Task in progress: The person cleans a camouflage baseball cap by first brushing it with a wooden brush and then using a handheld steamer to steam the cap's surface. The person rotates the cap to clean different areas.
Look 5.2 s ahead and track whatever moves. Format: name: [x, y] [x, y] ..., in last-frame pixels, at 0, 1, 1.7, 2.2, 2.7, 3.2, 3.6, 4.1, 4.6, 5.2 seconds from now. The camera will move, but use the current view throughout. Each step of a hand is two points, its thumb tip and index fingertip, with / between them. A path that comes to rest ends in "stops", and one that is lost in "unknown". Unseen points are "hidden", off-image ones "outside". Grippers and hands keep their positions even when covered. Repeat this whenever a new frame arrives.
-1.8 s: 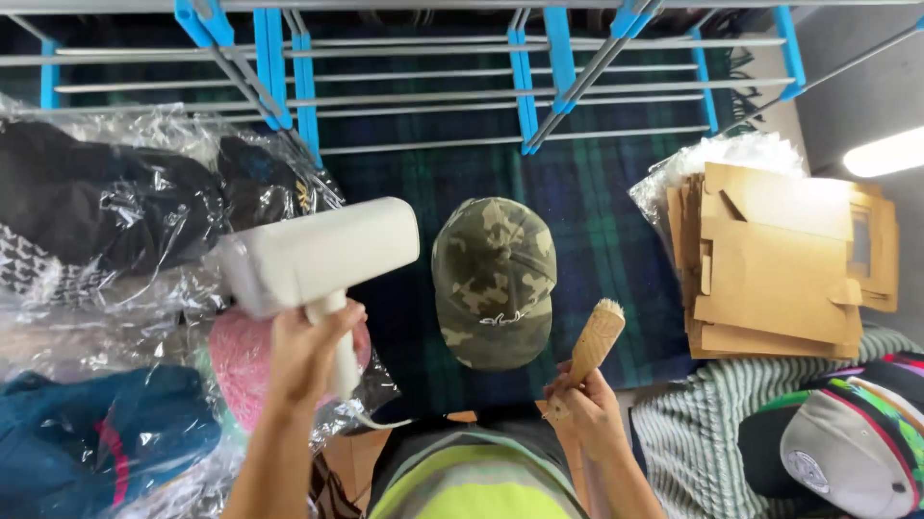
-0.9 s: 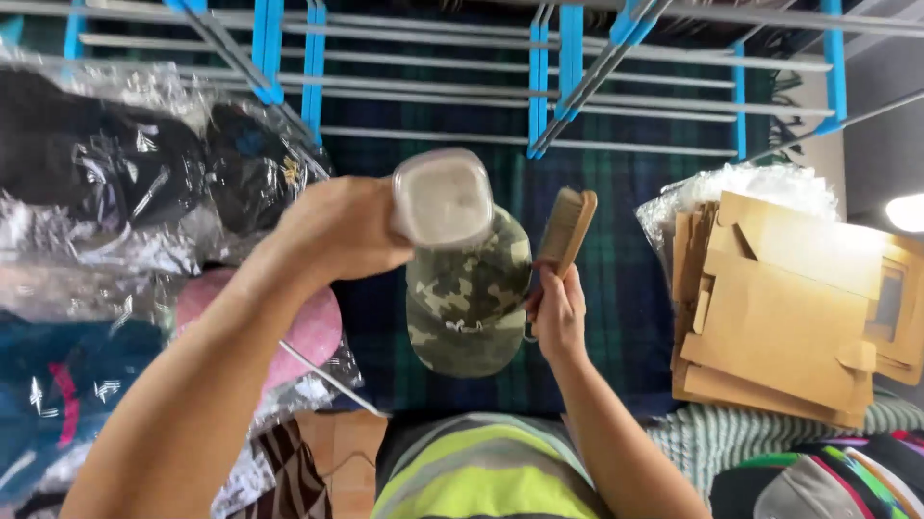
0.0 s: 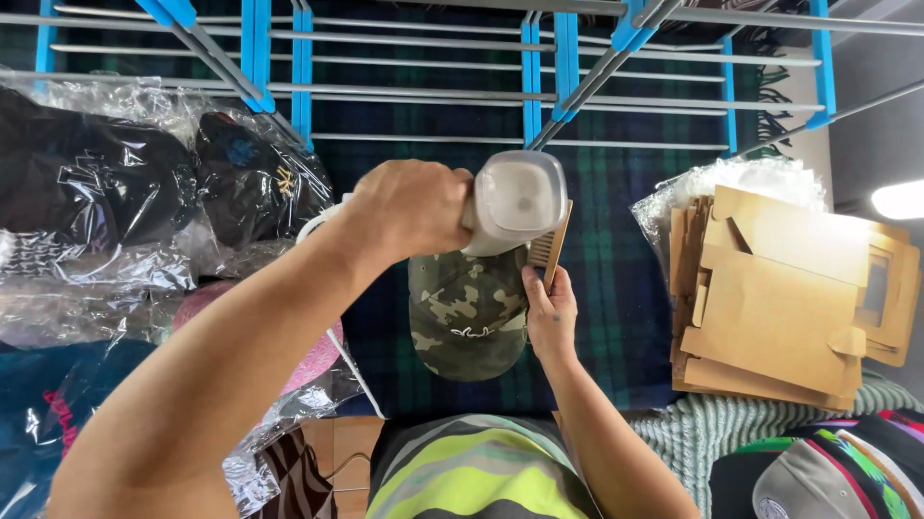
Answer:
white handheld steamer: [513, 205] [492, 154] [534, 191] [438, 198] [359, 209] [360, 225] [523, 165] [381, 186] [376, 192] [409, 270]
wooden brush: [550, 257] [547, 253] [550, 254] [549, 251] [493, 255] [540, 197] [577, 239] [549, 235] [552, 233] [550, 243]
left hand: [470, 231]/[456, 208] [474, 192]/[443, 181] [496, 222]/[470, 210] [429, 240]/[396, 222] [357, 237]/[335, 245] [364, 279]/[343, 275] [490, 191]/[465, 186] [376, 215]/[360, 229] [366, 220]/[352, 230] [407, 302]/[386, 301]
right hand: [528, 267]/[531, 271] [527, 266]/[531, 274] [530, 268]/[533, 280] [529, 268]/[530, 271] [530, 273]/[526, 250] [558, 207]/[558, 199] [592, 257]/[589, 247] [565, 253]/[557, 251] [572, 255]/[566, 253] [570, 269]/[567, 257]

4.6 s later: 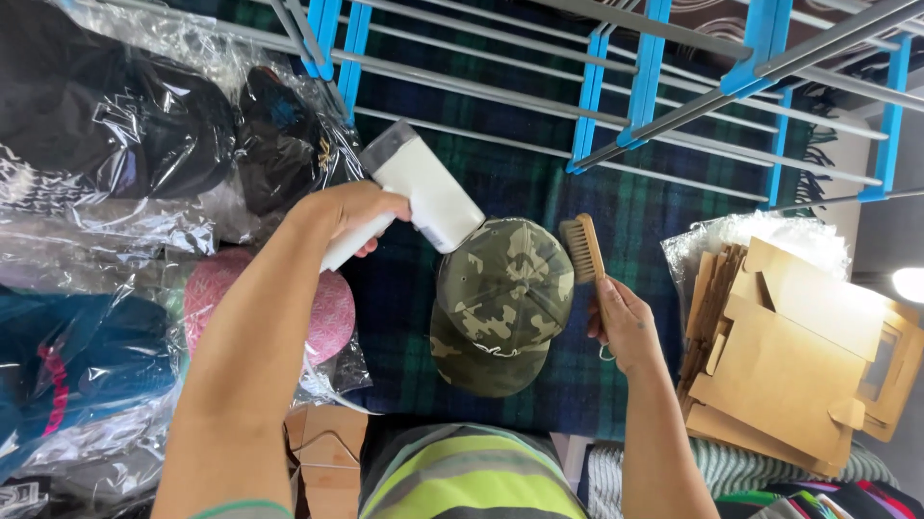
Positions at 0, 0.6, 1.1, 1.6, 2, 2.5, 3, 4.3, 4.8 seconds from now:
white handheld steamer: [420, 190] [453, 284] [501, 239] [376, 298] [329, 334] [502, 237] [485, 240] [452, 261] [486, 225]
wooden brush: [586, 258] [590, 272] [591, 282] [519, 304] [453, 229] [590, 212] [602, 264] [612, 242] [611, 272]
left hand: [407, 219]/[387, 225] [446, 317]/[424, 312] [469, 292]/[438, 275] [383, 333]/[373, 337] [355, 364]/[349, 365] [465, 291]/[437, 264] [460, 288]/[427, 261] [447, 299]/[421, 289] [460, 283]/[423, 258]
right hand: [605, 285]/[596, 280] [607, 302]/[603, 288] [612, 314]/[609, 296] [568, 314]/[550, 290] [486, 211]/[470, 216] [613, 242]/[619, 216] [629, 297]/[636, 275] [632, 274]/[639, 259] [632, 310]/[636, 299]

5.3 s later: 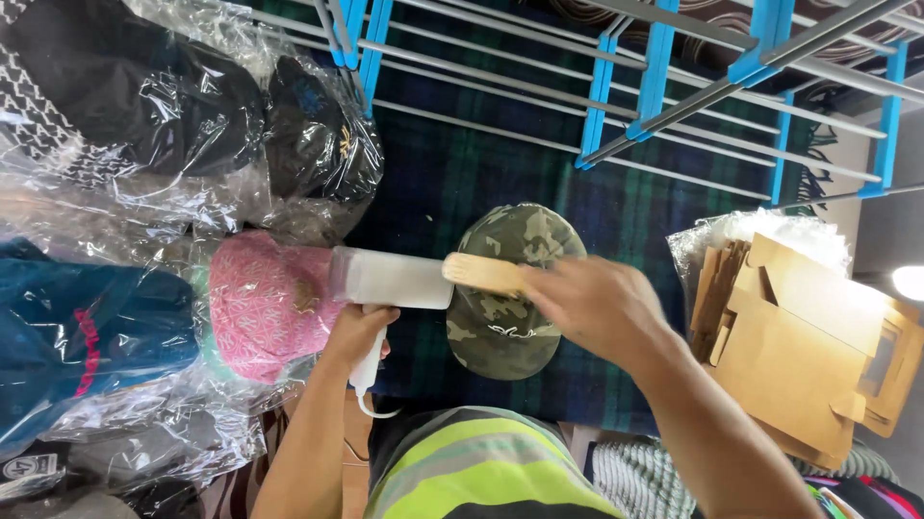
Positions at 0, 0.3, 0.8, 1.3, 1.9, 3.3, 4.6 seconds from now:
white handheld steamer: [390, 281] [376, 278] [619, 201] [596, 213] [659, 207] [607, 168] [688, 252]
wooden brush: [494, 275] [521, 180] [634, 276] [648, 310] [622, 319] [617, 333] [587, 354]
left hand: [398, 311]/[386, 316] [386, 312]/[381, 309] [580, 231]/[548, 212] [573, 244]/[542, 209] [631, 209]/[619, 193] [636, 195]/[626, 185] [637, 253]/[636, 239]
right hand: [535, 285]/[529, 272] [545, 187]/[544, 188] [651, 308]/[653, 299] [665, 343]/[667, 332] [641, 354]/[637, 342] [633, 364]/[627, 355] [599, 391]/[593, 372]

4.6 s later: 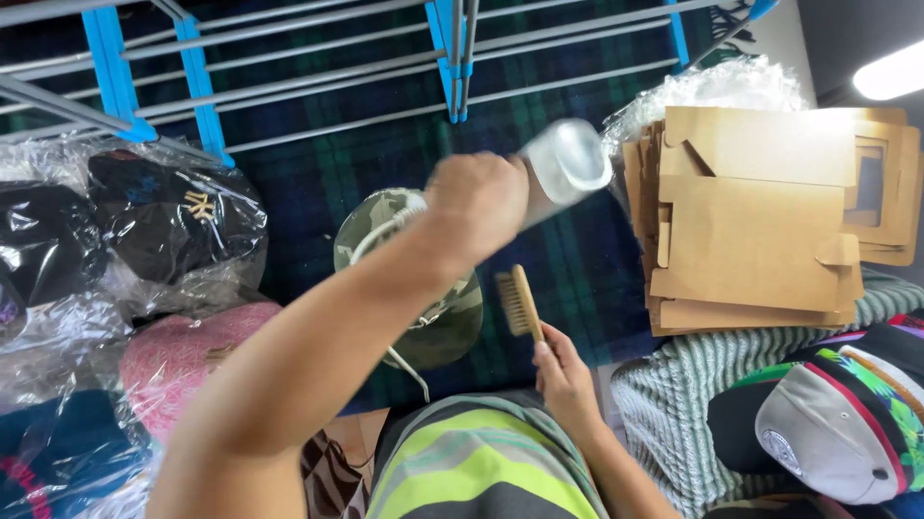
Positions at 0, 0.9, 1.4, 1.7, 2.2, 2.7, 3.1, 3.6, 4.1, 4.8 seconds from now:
white handheld steamer: [554, 173] [568, 217] [504, 217] [561, 205] [343, 172] [524, 193] [548, 182] [324, 402] [382, 355] [368, 375]
wooden brush: [523, 308] [556, 300] [587, 297] [585, 281] [471, 212] [545, 270] [562, 265] [441, 198] [401, 185] [417, 170]
left hand: [501, 196]/[501, 181] [519, 245]/[510, 242] [503, 246]/[524, 247] [519, 212]/[521, 215] [322, 236]/[282, 220] [471, 213]/[465, 208] [499, 202]/[498, 201] [341, 385]/[329, 364] [372, 393]/[355, 382] [382, 375]/[343, 363]
right hand: [542, 343]/[537, 324] [556, 305]/[551, 298] [590, 310]/[583, 303] [591, 310]/[586, 301] [494, 240]/[491, 234] [557, 289]/[553, 287] [572, 291]/[566, 289] [461, 232]/[466, 223] [417, 214]/[434, 202] [428, 208]/[453, 219]

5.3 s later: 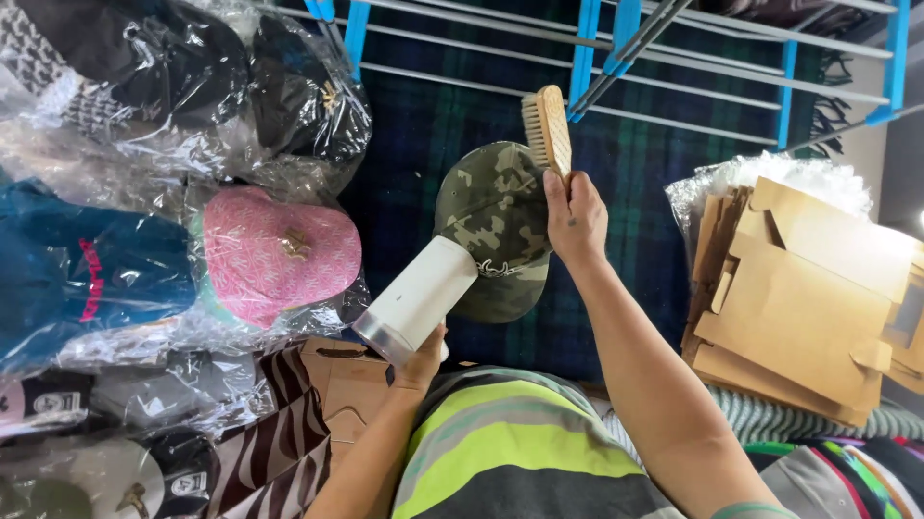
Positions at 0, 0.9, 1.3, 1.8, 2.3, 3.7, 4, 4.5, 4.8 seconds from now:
white handheld steamer: [416, 300] [427, 297] [487, 223] [410, 312] [548, 264] [558, 285] [559, 257] [556, 317] [559, 314]
wooden brush: [550, 141] [549, 137] [543, 143] [599, 209] [599, 235] stops
left hand: [445, 314]/[420, 311] [443, 297]/[436, 313] [467, 262]/[449, 259] [427, 340]/[382, 309] [565, 331]/[545, 278] [446, 271]/[428, 252] stops
right hand: [546, 173]/[559, 197] [542, 176]/[560, 199] [541, 181]/[558, 200] [586, 230]/[584, 241] [562, 329]/[566, 309] [547, 328]/[569, 314] [543, 292]/[568, 291] [555, 338]/[571, 321] [587, 322]/[587, 308]

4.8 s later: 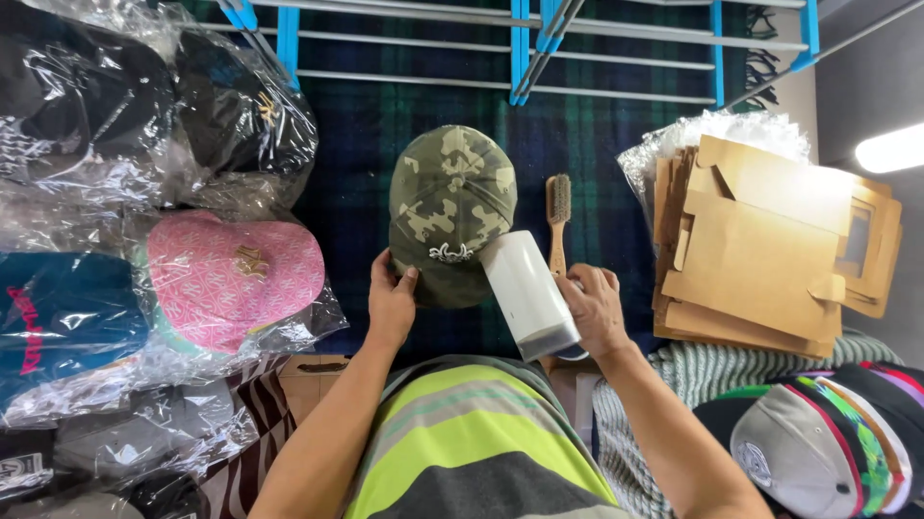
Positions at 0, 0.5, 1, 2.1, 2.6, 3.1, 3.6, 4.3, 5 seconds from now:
white handheld steamer: [528, 294] [521, 291] [521, 290] [518, 192] [547, 160] [563, 131] [546, 108] [507, 117] [526, 84]
right hand: [557, 297]/[554, 283] [551, 280]/[548, 270] [554, 275]/[550, 271] [512, 240]/[543, 233] [527, 216]/[566, 211] [546, 180]/[571, 179] [530, 169]/[564, 149] [510, 183]/[542, 151] [530, 155]/[557, 146]

